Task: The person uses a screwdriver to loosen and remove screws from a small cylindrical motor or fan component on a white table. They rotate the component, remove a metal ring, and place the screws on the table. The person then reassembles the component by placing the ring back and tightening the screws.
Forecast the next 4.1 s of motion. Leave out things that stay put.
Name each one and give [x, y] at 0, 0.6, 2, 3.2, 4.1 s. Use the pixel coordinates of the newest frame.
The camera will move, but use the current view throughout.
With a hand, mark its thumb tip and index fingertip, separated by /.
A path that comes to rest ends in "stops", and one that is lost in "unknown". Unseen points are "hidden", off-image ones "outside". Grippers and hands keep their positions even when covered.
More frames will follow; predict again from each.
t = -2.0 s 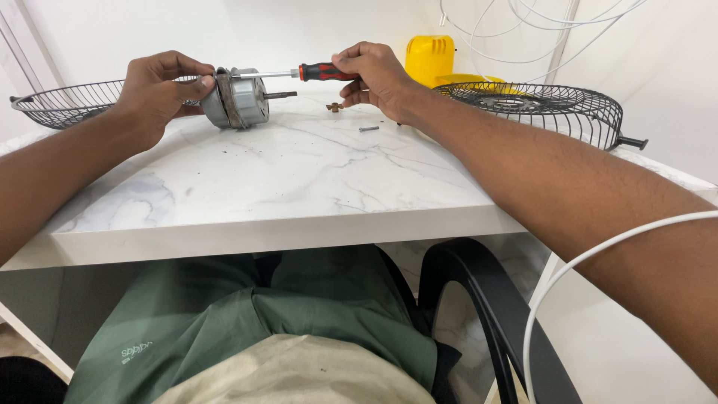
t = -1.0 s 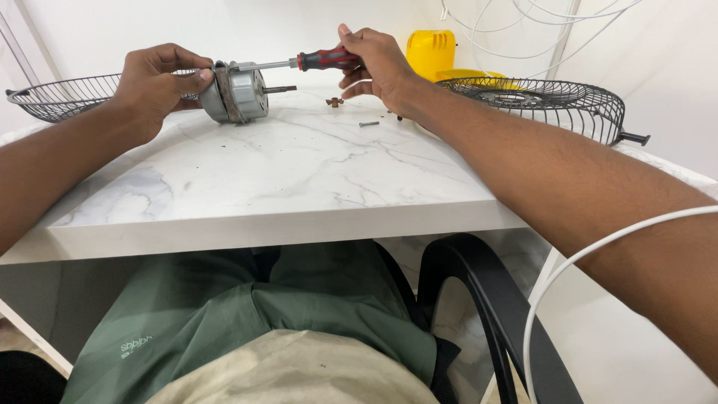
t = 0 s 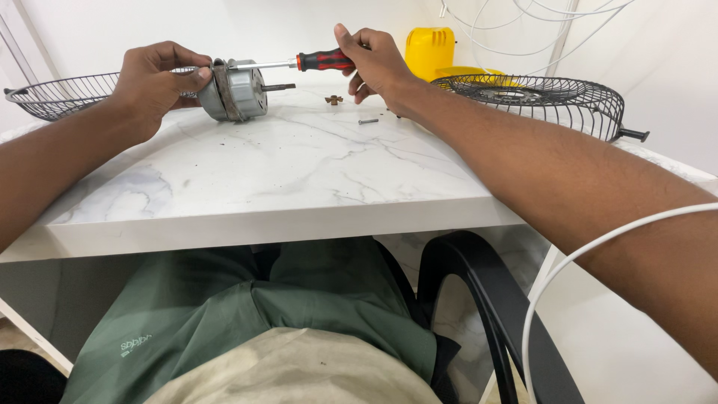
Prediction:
right hand: [338, 34]/[347, 61] [334, 34]/[339, 59] [337, 38]/[341, 56] [340, 22]/[336, 52] [331, 53]/[333, 45]

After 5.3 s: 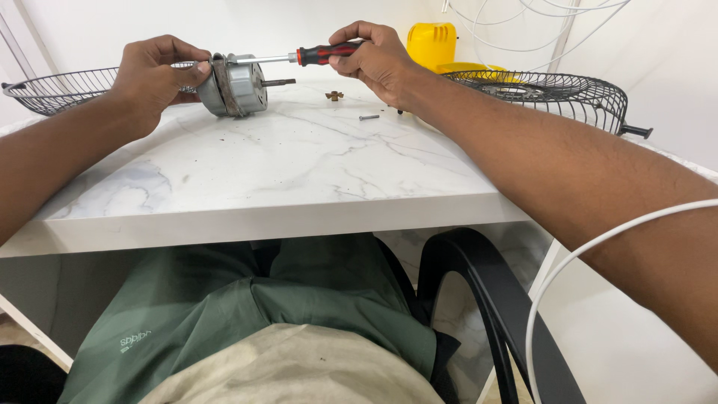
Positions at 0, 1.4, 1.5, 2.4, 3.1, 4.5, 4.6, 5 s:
right hand: [331, 59]/[330, 42] [328, 56]/[333, 56] [336, 35]/[350, 64] [335, 68]/[333, 49] [332, 23]/[349, 58] [329, 57]/[334, 50] [331, 40]/[343, 62] [329, 65]/[329, 45]

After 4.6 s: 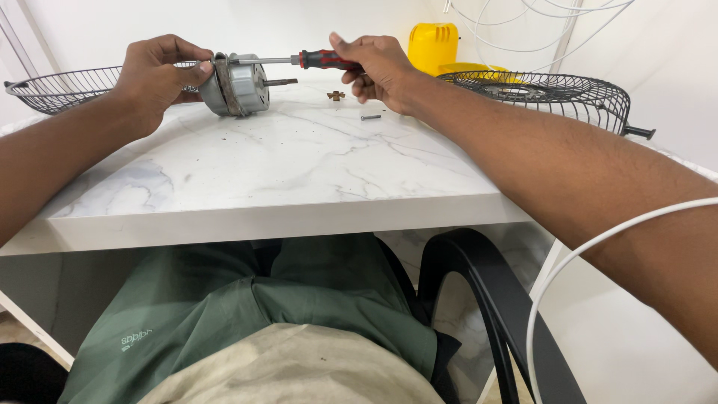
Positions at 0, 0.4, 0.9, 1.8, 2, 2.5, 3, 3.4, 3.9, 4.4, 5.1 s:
right hand: [333, 40]/[345, 63] [330, 65]/[331, 45] [331, 52]/[333, 43] [331, 48]/[332, 53] [332, 56]/[331, 45] [335, 52]/[335, 52] [332, 42]/[341, 61] [333, 56]/[335, 46] [339, 53]/[337, 37] [335, 56]/[338, 50] [340, 31]/[351, 68]

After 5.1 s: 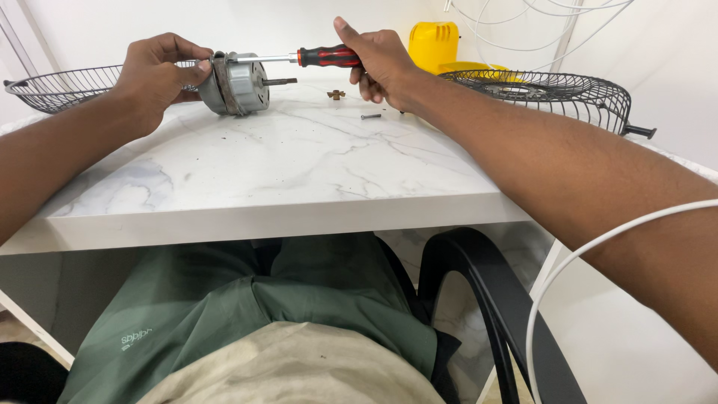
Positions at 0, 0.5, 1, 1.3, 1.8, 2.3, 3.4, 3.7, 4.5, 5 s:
right hand: [340, 29]/[351, 67] [337, 45]/[333, 36] [338, 61]/[336, 50] [336, 37]/[345, 61] [337, 35]/[348, 70] [338, 33]/[344, 69] [341, 44]/[343, 52] [334, 40]/[337, 54] [335, 31]/[345, 57] [337, 41]/[343, 58]

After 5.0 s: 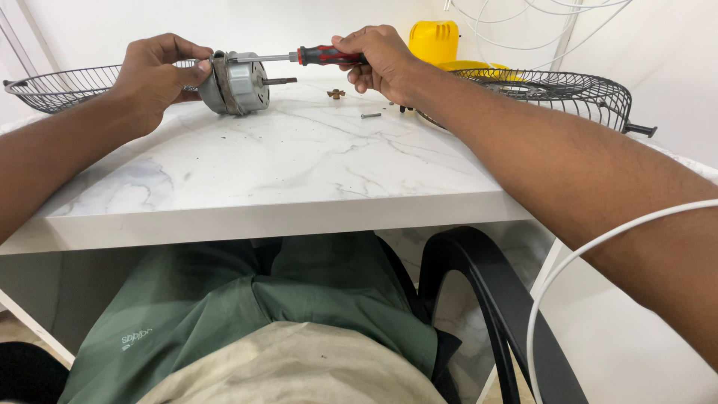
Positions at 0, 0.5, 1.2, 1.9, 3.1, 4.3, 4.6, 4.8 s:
grey cylindrical fan motor: [236, 84] [236, 84] [234, 82] [241, 81] [251, 82] [255, 83] [254, 78] [255, 70]
red and black screwdriver: [303, 56] [308, 58] [300, 107] stops
left hand: [207, 67]/[206, 61] [208, 67]/[209, 57] [220, 82]/[218, 53] [221, 72]/[229, 51] [235, 78]/[240, 51] [239, 97]/[244, 55] [238, 87]/[241, 50] [239, 71]/[244, 44]
right hand: [336, 38]/[342, 55] [345, 37]/[344, 53] [323, 81]/[347, 96] [250, 113]/[260, 65] [257, 121]/[259, 53] [265, 118]/[262, 67] [265, 113]/[263, 61] [260, 106]/[262, 55]

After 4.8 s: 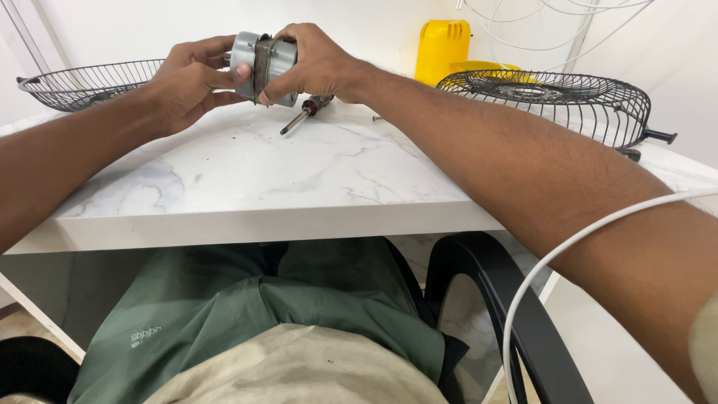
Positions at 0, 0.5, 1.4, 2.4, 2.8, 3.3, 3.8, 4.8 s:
grey cylindrical fan motor: [264, 70] [262, 82] [253, 82] [247, 80] stops
red and black screwdriver: [310, 108] [310, 108] [310, 108] [320, 67] [325, 62] [325, 62] [322, 60] [319, 51]
left hand: [248, 71]/[253, 44] [261, 90]/[256, 47] [258, 85]/[255, 48] [256, 75]/[228, 53] [257, 76]/[227, 53] stops
right hand: [269, 105]/[271, 55] [272, 118]/[274, 54] [287, 47]/[302, 24] [347, 75]/[341, 66] [354, 69]/[349, 57] [354, 70]/[349, 57] [350, 65]/[348, 53] [350, 23]/[356, 53]

